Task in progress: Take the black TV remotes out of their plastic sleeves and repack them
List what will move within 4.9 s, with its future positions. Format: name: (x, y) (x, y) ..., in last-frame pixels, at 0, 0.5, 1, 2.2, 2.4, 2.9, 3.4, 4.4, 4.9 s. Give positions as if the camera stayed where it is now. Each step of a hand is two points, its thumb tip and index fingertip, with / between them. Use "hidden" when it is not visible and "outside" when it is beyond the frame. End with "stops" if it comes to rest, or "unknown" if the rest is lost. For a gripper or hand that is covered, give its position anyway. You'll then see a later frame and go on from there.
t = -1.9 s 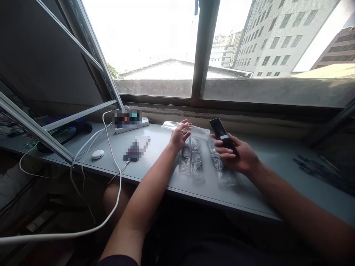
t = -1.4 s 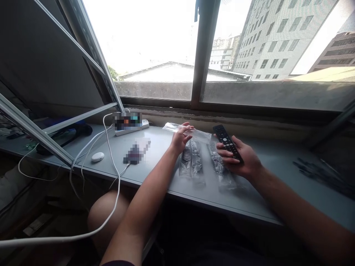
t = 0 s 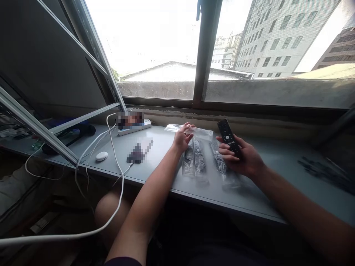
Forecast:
black TV remote: (230, 140) (229, 143) (223, 146) (228, 141) (230, 141) (224, 144) (218, 141) (223, 137) (225, 143)
right hand: (230, 138)/(219, 136) (229, 139)/(219, 136) (222, 144)/(219, 137) (218, 144)/(216, 137) (225, 137)/(220, 133) (224, 139)/(217, 138) (217, 145)/(215, 138) (218, 145)/(218, 137) (228, 135)/(220, 139)

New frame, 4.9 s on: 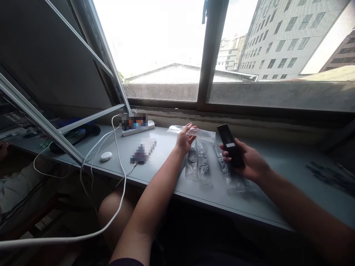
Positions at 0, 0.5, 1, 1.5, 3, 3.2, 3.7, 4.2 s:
black TV remote: (230, 146) (230, 151) (233, 142) (232, 150) (221, 156) stops
clear plastic sleeve: (192, 133) (192, 133) (192, 133) (192, 133) (192, 133) (195, 131) (198, 129) (199, 129)
left hand: (191, 125)/(192, 122) (191, 125)/(192, 122) (191, 125)/(191, 122) (191, 125)/(192, 122) (195, 125)/(195, 122) (201, 127)/(201, 125) (210, 133)/(210, 129) (213, 138)/(214, 133)
right hand: (233, 138)/(225, 142) (228, 146)/(223, 144) (225, 145)/(226, 140) (225, 149)/(223, 144) (220, 147)/(215, 143) stops

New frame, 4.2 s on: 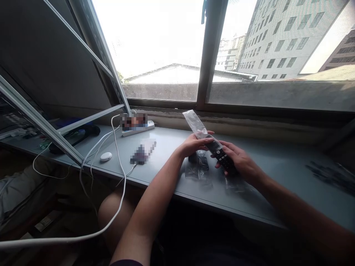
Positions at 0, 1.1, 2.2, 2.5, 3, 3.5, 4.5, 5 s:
black TV remote: (220, 154) (211, 140) (210, 138) (210, 136) (210, 134) (210, 136) (215, 132) (206, 136)
clear plastic sleeve: (199, 129) (193, 124) (194, 121) (199, 122) (202, 123) (202, 125) (210, 127) (200, 130)
left hand: (213, 138)/(214, 133) (209, 132)/(209, 128) (206, 128)/(205, 127) (211, 132)/(210, 130) (217, 142)/(219, 139) (209, 130)/(209, 129) (217, 140)/(213, 144) (208, 130)/(213, 127)
right hand: (221, 146)/(215, 142) (219, 147)/(215, 150) (217, 150)/(216, 152) (217, 149)/(216, 151) (216, 147)/(215, 148) (216, 149)/(217, 150) (219, 145)/(219, 147) (217, 148)/(216, 153)

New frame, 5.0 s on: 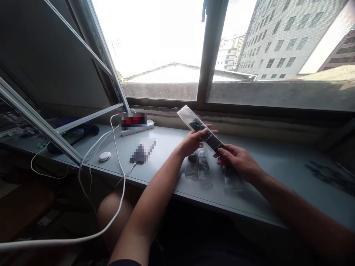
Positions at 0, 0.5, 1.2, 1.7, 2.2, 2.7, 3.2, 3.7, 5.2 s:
black TV remote: (206, 135) (196, 131) (193, 129) (198, 133) (189, 127) (183, 132) (186, 130) (199, 132) (207, 133)
clear plastic sleeve: (200, 129) (189, 127) (189, 126) (195, 130) (192, 129) (185, 131) (188, 130) (200, 133) (209, 133)
left hand: (208, 129)/(213, 127) (197, 124)/(201, 124) (207, 129)/(208, 129) (218, 140)/(218, 141) (212, 133)/(212, 135) (203, 124)/(202, 133) (206, 132)/(209, 133) (211, 146)/(216, 148) (228, 156)/(228, 137)
right hand: (217, 148)/(216, 152) (222, 144)/(217, 140) (216, 155)/(209, 148) (212, 162)/(204, 152) (213, 161)/(204, 152) (217, 157)/(207, 152) (218, 154)/(209, 152) (223, 143)/(219, 141) (222, 145)/(224, 151)

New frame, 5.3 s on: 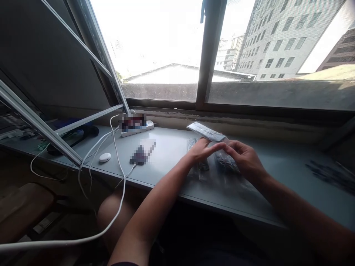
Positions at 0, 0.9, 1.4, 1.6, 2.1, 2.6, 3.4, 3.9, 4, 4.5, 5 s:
black TV remote: (206, 132) (197, 129) (197, 129) (197, 129) (197, 130) (199, 132) (209, 136) (214, 144) (215, 146) (213, 152) (212, 153)
clear plastic sleeve: (208, 133) (202, 133) (202, 133) (202, 133) (203, 134) (205, 135) (215, 141) (217, 150) (217, 150) (214, 155) (213, 157)
left hand: (223, 144)/(226, 137) (201, 125)/(204, 125) (199, 125)/(201, 124) (199, 125)/(201, 124) (197, 124)/(199, 124) (197, 124)/(199, 125) (209, 127)/(205, 130) (208, 131)/(195, 124) (206, 131)/(194, 124) (203, 139)/(201, 133) (200, 144)/(202, 140)
right hand: (223, 144)/(226, 152) (221, 145)/(222, 147) (222, 144)/(222, 146) (222, 145)/(223, 146) (225, 143)/(226, 144) (228, 141)/(229, 142) (242, 133)/(224, 140) (217, 151)/(214, 141) (216, 153)/(211, 145) (212, 161)/(208, 153) (212, 167)/(205, 159)

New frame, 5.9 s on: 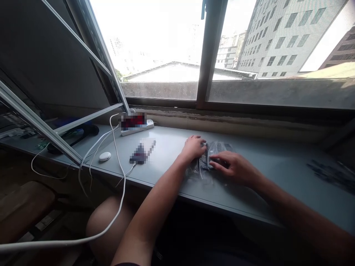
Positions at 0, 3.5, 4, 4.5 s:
left hand: (205, 147)/(207, 143) (209, 173)/(213, 166) (198, 134)/(195, 132) (196, 137)/(190, 135)
right hand: (211, 164)/(207, 159) (264, 127)/(252, 122) (220, 158)/(214, 154) (222, 164)/(215, 157)

